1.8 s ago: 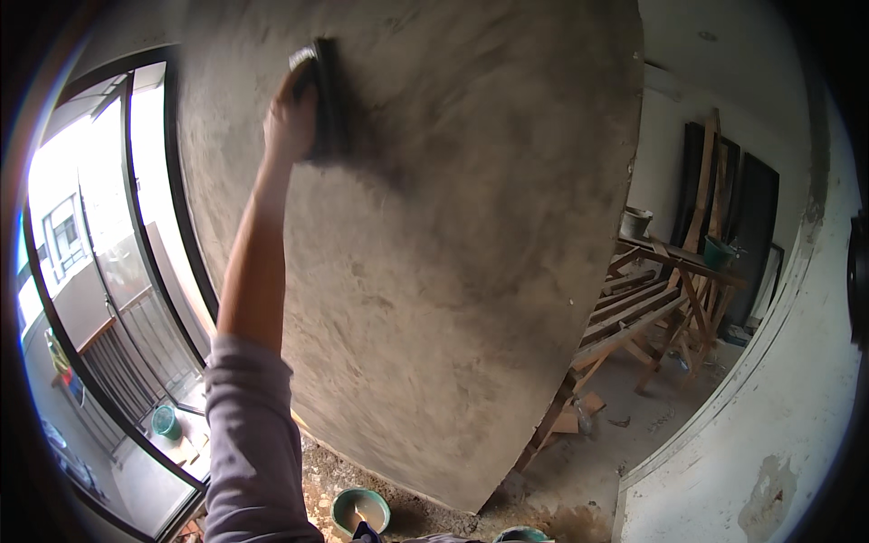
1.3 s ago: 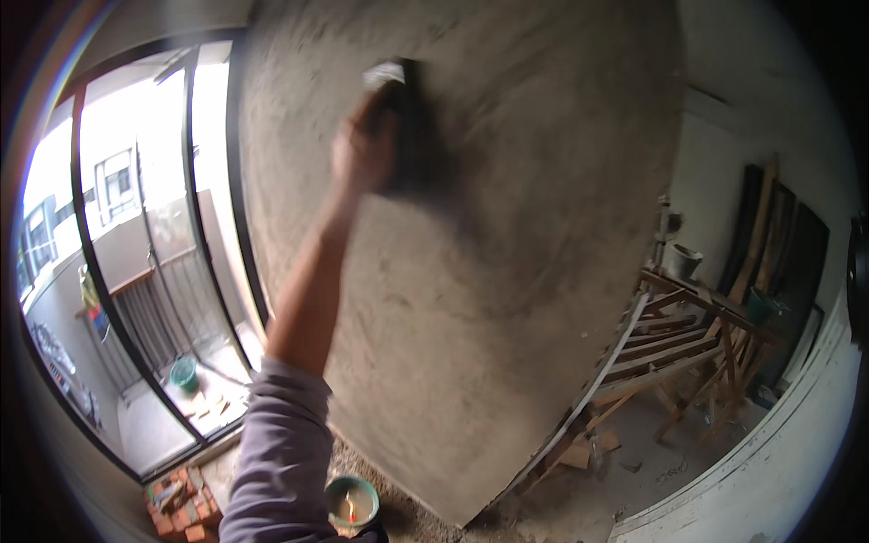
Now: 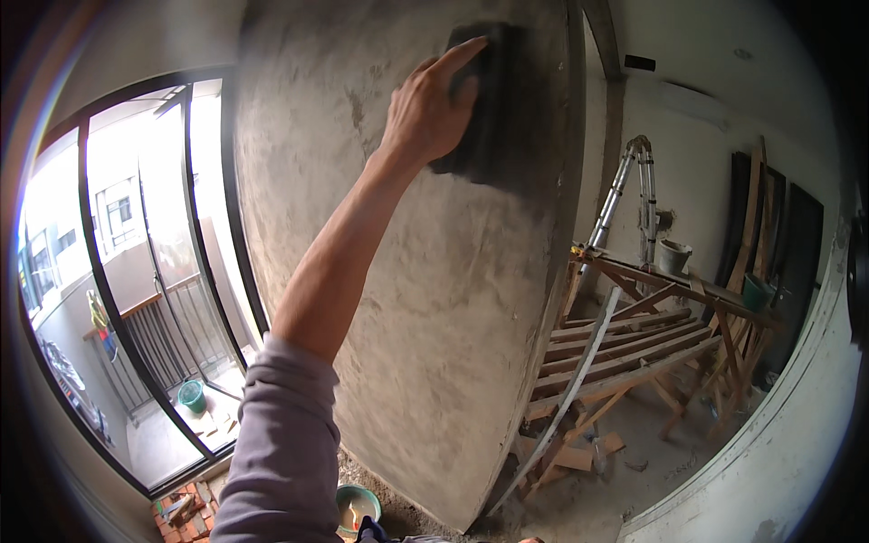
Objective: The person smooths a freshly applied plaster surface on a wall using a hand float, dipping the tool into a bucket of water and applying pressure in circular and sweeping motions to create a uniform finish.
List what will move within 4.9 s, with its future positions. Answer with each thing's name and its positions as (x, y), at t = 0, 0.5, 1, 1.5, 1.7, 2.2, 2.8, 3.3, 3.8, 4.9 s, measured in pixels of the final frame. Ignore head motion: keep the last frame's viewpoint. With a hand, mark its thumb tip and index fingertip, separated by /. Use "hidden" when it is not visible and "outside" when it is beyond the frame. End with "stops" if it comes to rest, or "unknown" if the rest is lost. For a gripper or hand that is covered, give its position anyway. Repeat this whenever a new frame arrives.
black plastering hand float: (470, 103) (477, 154) (432, 144) (347, 302) (402, 230) (324, 300) (335, 277) (313, 407) (301, 465) (380, 401)
left hand: (471, 82)/(481, 39) (474, 139)/(484, 95) (427, 133)/(430, 101) (349, 301)/(346, 279) (408, 246)/(414, 211) (326, 306)/(319, 285) (336, 284)/(332, 263) (303, 401)/(310, 404) (289, 465)/(301, 463) (261, 424)/(277, 427)
right hand: (464, 499)/(463, 502) (468, 503)/(468, 505) (459, 508)/(459, 510) (451, 522)/(454, 524) (450, 518)/(454, 520) outside outside outside (321, 479)/(315, 489) (375, 396)/(393, 410)

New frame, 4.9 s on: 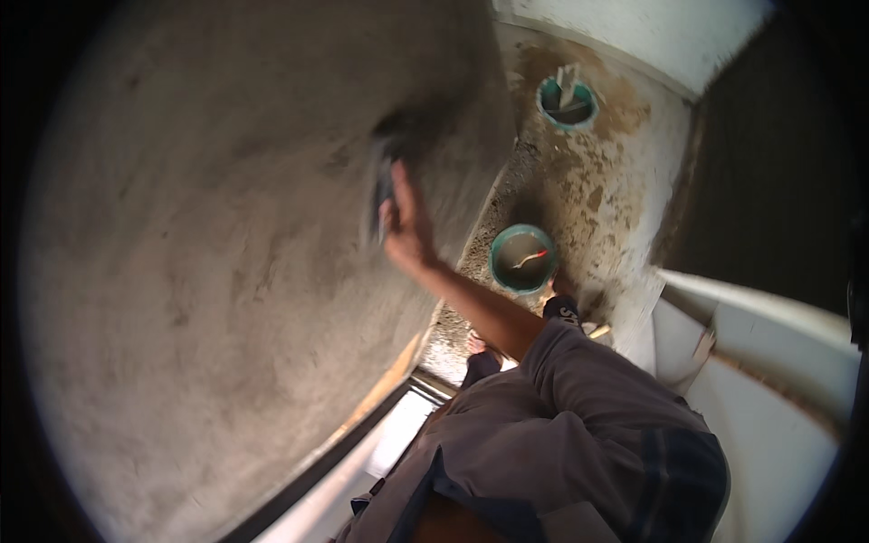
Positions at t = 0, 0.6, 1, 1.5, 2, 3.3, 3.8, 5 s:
black plastering hand float: (387, 193) (392, 264) (459, 248) (515, 281) (478, 191) (497, 154) (484, 186) (478, 180)
left hand: (477, 412)/(466, 393) (431, 440)/(425, 421) (440, 448)/(445, 422) (482, 418)/(460, 390) (480, 373)/(465, 349) (475, 336)/(468, 324) (477, 328)/(469, 317) (479, 320)/(471, 308)
right hand: (381, 204)/(398, 166) (403, 254)/(418, 233) (464, 243)/(473, 231) (516, 277)/(522, 269) (484, 189)/(494, 180) (494, 157)/(502, 150) (486, 181)/(493, 175) (489, 177)/(494, 172)

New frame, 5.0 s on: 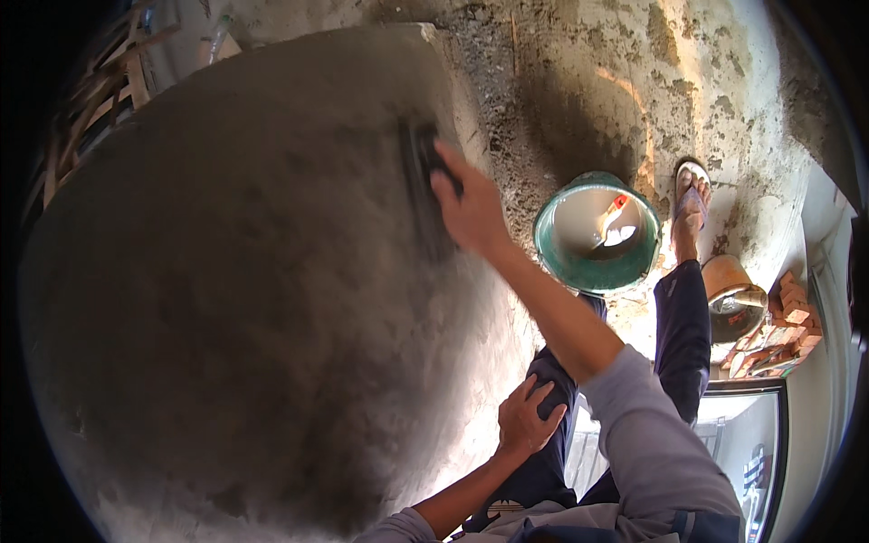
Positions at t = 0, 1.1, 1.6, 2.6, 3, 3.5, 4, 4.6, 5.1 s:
black plastering hand float: (428, 187) (451, 174) (434, 80) (444, 95) (418, 69) (431, 70) (419, 81) (589, 257) (477, 126)
left hand: (564, 407)/(549, 382) (572, 412)/(557, 390) (572, 411)/(556, 387) (570, 412)/(556, 388) (573, 409)/(560, 387) (568, 405)/(569, 390) (568, 403)/(567, 390) (573, 410)/(572, 394) (565, 406)/(563, 391)
right hand: (441, 165)/(444, 134) (454, 169)/(463, 133) (439, 87)/(448, 62) (451, 83)/(462, 66) (427, 59)/(439, 40) (444, 62)/(455, 46) (434, 71)/(443, 48) (596, 248)/(609, 235) (482, 115)/(497, 89)

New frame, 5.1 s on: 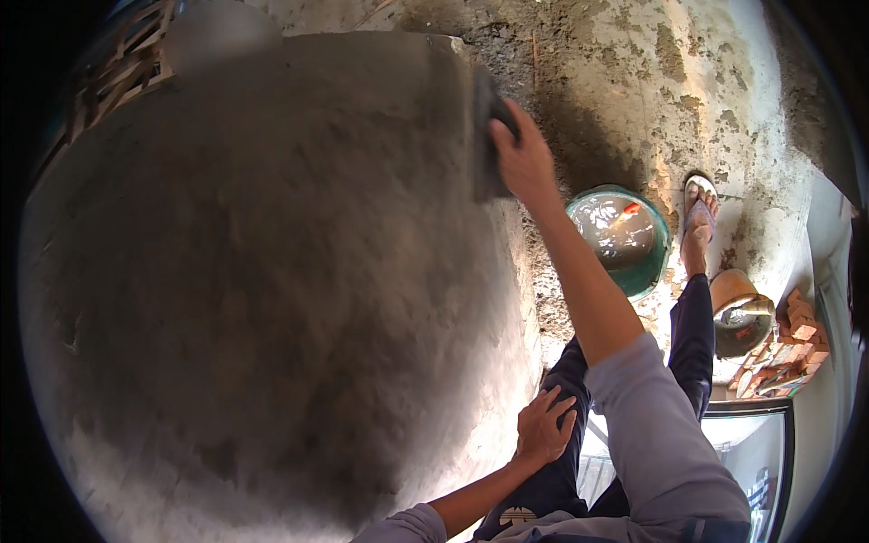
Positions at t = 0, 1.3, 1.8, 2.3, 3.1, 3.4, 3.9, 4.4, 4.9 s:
black plastering hand float: (493, 136) (358, 206) (330, 220) (382, 217) (431, 174) (437, 179) (423, 156) (428, 221) (407, 153)
right hand: (498, 125)/(511, 103) (383, 203)/(383, 155) (362, 228)/(352, 173) (412, 214)/(410, 171) (433, 161)/(436, 129) (437, 162)/(441, 129) (429, 162)/(433, 127) (430, 196)/(432, 161) (418, 156)/(416, 115)

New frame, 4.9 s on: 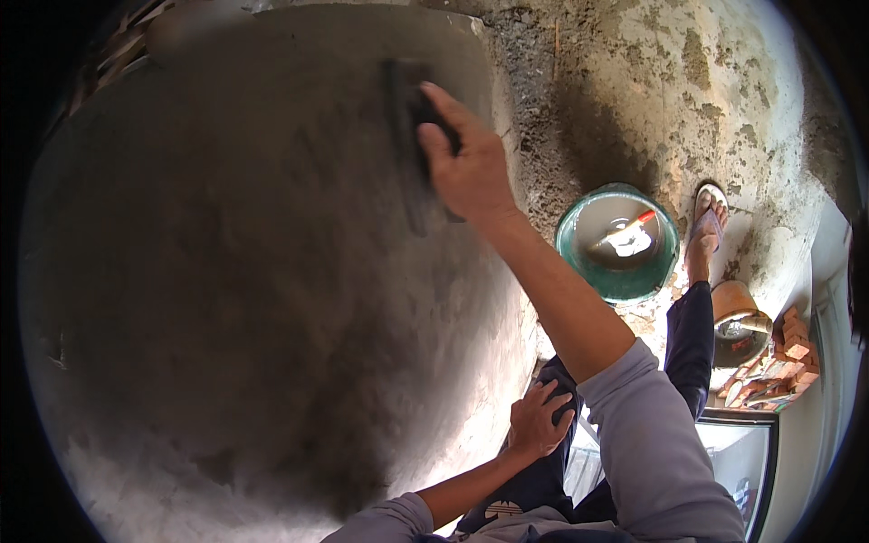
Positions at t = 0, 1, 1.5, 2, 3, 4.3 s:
black plastering hand float: (417, 143) (463, 129) (461, 173) (466, 115) (444, 170) (428, 154)
right hand: (428, 147)/(429, 104) (460, 128)/(468, 101) (463, 143)/(468, 117) (469, 115)/(475, 91) (461, 156)/(468, 126) (441, 155)/(446, 120)

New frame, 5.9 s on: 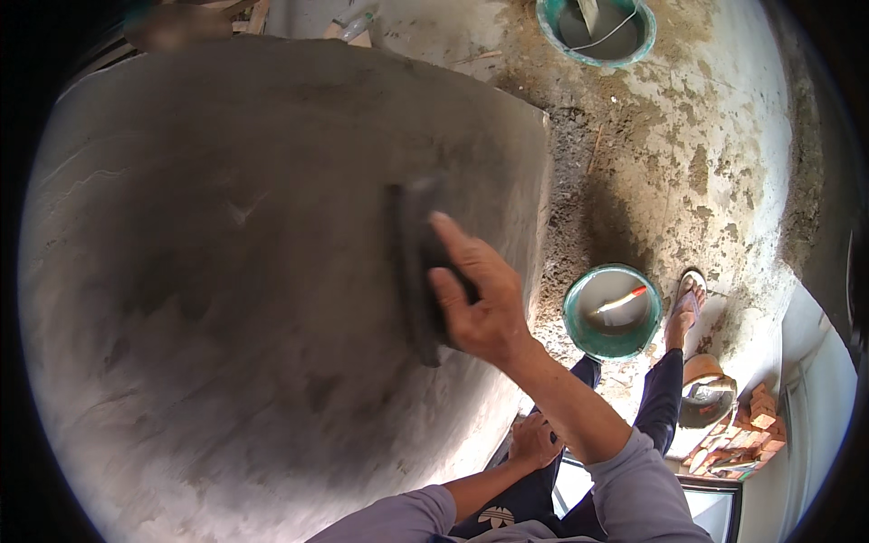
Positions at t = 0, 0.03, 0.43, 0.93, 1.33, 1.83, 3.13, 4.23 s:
black plastering hand float: (426, 270) (402, 261) (404, 206) (458, 260) (387, 269) (595, 343) (396, 237) (464, 212)
right hand: (454, 249)/(455, 195) (446, 240)/(444, 182) (439, 210)/(446, 150) (457, 243)/(464, 186) (421, 238)/(424, 173) (603, 332)/(616, 315) (431, 231)/(440, 174) (461, 198)/(476, 149)

